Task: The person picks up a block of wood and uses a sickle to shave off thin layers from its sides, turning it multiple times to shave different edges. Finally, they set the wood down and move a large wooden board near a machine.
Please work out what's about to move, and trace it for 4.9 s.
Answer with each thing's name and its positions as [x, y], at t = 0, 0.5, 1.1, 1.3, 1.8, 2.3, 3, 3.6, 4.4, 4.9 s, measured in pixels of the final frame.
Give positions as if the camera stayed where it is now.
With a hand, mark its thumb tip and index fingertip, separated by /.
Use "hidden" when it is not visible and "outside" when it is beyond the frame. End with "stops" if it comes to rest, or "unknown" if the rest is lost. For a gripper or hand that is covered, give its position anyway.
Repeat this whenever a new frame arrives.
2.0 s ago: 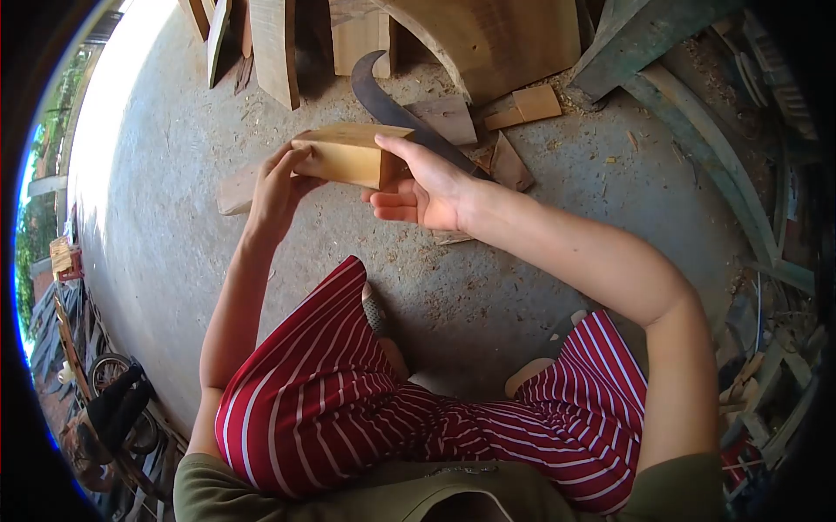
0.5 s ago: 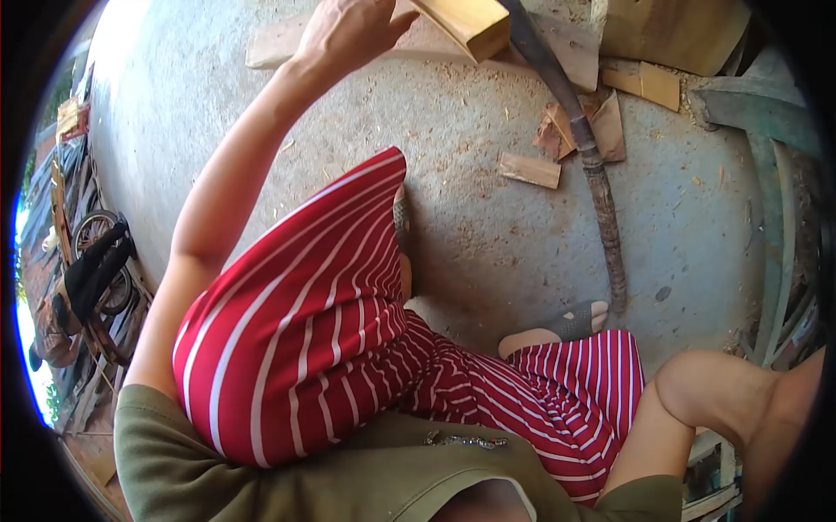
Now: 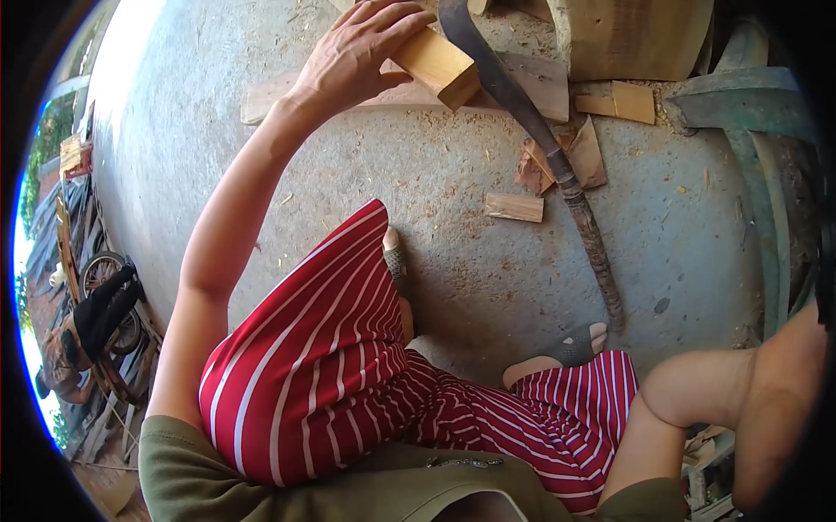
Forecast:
thick yellowish wood block: [434, 61] [410, 67] [420, 64] [425, 66] [426, 71] [424, 71] [423, 69] [407, 80] [423, 80] [423, 76]
long-handled sickle: [554, 154] [540, 134] [552, 135] [558, 135] [529, 139] [521, 128] [518, 130] [538, 142] [525, 117] [505, 124]
left hand: [415, 62]/[442, 11] [398, 75]/[418, 20] [396, 103]/[415, 15] [396, 104]/[425, 18] [406, 111]/[417, 19] [404, 110]/[412, 16] [407, 109]/[413, 16] [422, 117]/[414, 60] [442, 69]/[415, 64] [442, 66]/[416, 59]
right hand: [768, 84]/[742, 62] [521, 149]/[524, 111] [545, 150]/[554, 111] [559, 152]/[564, 117] [523, 143]/[532, 140] [514, 134]/[525, 128] [512, 134]/[521, 128] [531, 151]/[541, 140] [519, 124]/[533, 108] [502, 134]/[513, 122]

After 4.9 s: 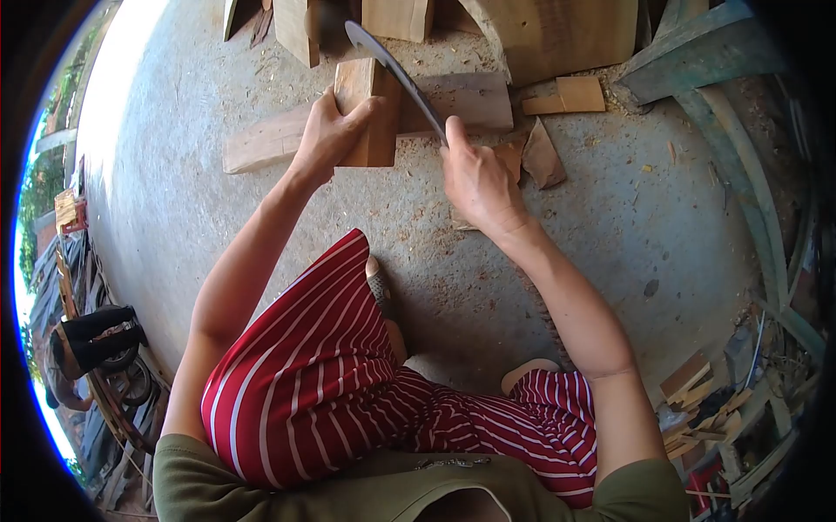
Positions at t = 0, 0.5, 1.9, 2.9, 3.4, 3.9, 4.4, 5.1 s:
thick yellowish wood block: [368, 112] [367, 108] [369, 109] [352, 108] [361, 100] [360, 101] [362, 102] [369, 115]
long-handled sickle: [447, 141] [437, 132] [448, 138] [462, 150] [449, 125] [447, 136] [446, 136] [459, 139]
left hand: [380, 101]/[363, 97] [379, 90]/[362, 97] [383, 88]/[363, 93] [353, 113]/[341, 66] [337, 133]/[336, 68] [332, 128]/[335, 76] [334, 123]/[336, 74] [376, 129]/[331, 63]
right hand: [445, 151]/[454, 137] [435, 142]/[444, 126] [460, 157]/[461, 131] [461, 163]/[467, 144] [453, 142]/[462, 129] [452, 148]/[455, 133] stops

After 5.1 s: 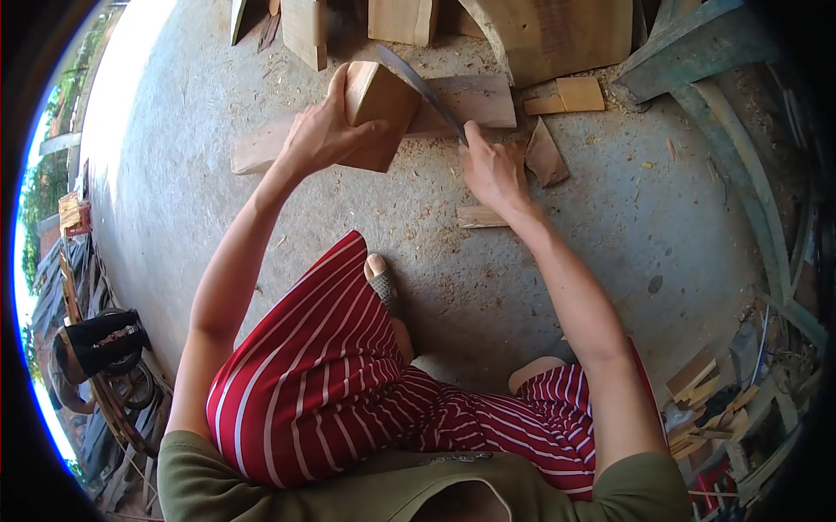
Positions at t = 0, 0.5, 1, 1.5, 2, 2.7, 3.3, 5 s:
thick yellowish wood block: [378, 114] [385, 107] [389, 104] [386, 107] [385, 105] [388, 100] [345, 135] [702, 401]
long-handled sickle: [464, 138] [452, 132] [445, 133] [451, 141] [456, 145] [454, 146] [518, 153] [543, 184]
left hand: [384, 127]/[340, 64] [401, 125]/[334, 75] [412, 110]/[335, 67] [407, 100]/[336, 82] [407, 98]/[338, 83] [407, 94]/[340, 80] [339, 138]/[337, 133] [457, 141]/[463, 127]
right hand: [460, 152]/[466, 139] [458, 157]/[458, 126] [453, 148]/[454, 117] [454, 162]/[454, 129] [458, 162]/[463, 146] [465, 175]/[468, 144] [523, 163]/[528, 139] [691, 421]/[693, 399]

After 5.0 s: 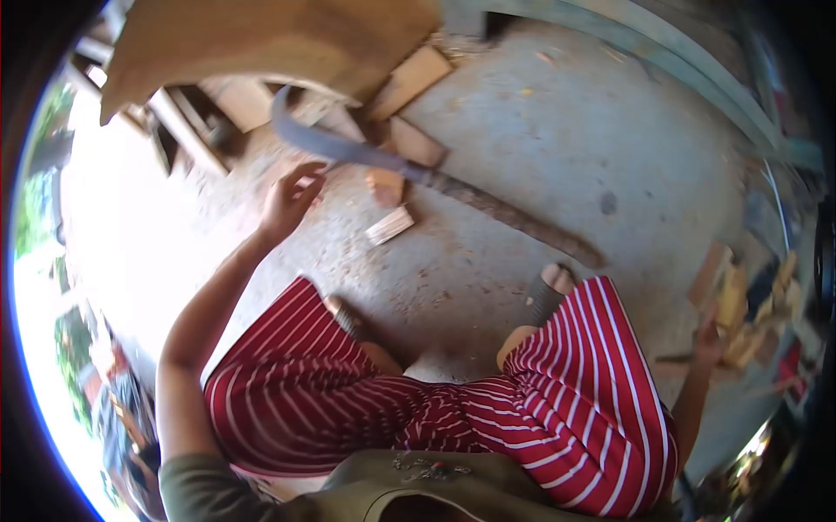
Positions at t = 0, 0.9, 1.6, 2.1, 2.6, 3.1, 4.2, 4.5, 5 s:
long-handled sickle: [418, 174] [456, 190] [558, 198] [525, 160] [525, 160] [525, 160] [716, 226] [752, 166] [747, 123]
small rectangular wood offcut: [389, 226] [379, 210] [382, 179] [392, 187] [397, 188] [403, 184] [435, 135] stops
triangular wood offcut: [415, 142] [415, 142] [415, 142] [415, 142] [419, 134] [427, 92] stops
reddish wood offcut with bark: [384, 187] [384, 187] [384, 187] [384, 187] [382, 160] [388, 159] [410, 115] stops
left hand: [320, 185]/[324, 168] [366, 231]/[365, 182] [356, 178]/[388, 168] [376, 178]/[377, 166] [399, 198]/[364, 153] [402, 177]/[378, 157] [339, 134]/[327, 93] outside outside
right hand: [728, 326]/[720, 301] [530, 248]/[540, 233] [583, 246]/[592, 228] [520, 209]/[503, 179] [438, 151]/[415, 133] [488, 130]/[484, 91] [706, 239]/[727, 224] [746, 158]/[754, 157] [760, 97]/[760, 100]

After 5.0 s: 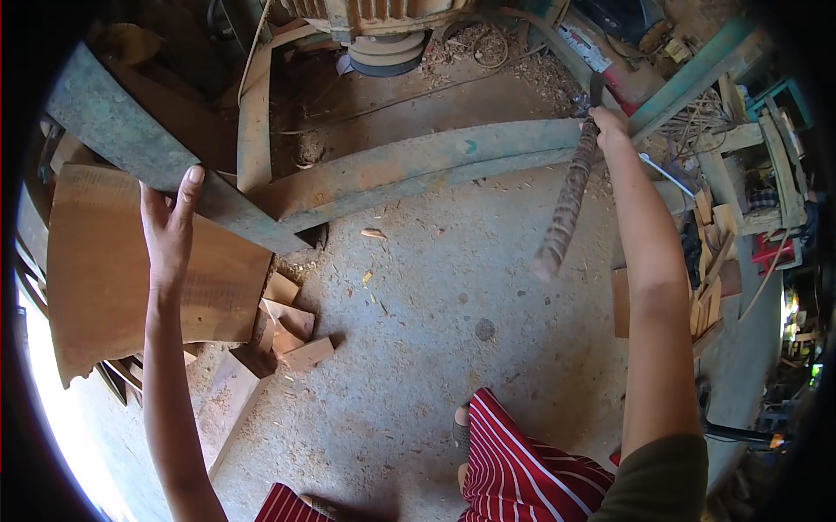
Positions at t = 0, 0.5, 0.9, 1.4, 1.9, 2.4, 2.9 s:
long-handled sickle: [587, 144] [551, 113] [545, 102] [545, 102] [545, 102] hidden hidden
left hand: [194, 169]/[178, 149] [197, 172]/[177, 146] [202, 169]/[178, 143] [91, 219]/[74, 150] [78, 122]/[95, 79] [113, 273]/[117, 242] unknown
right hand: [587, 104]/[589, 107] [561, 83]/[565, 88] [413, 68]/[418, 38] unknown

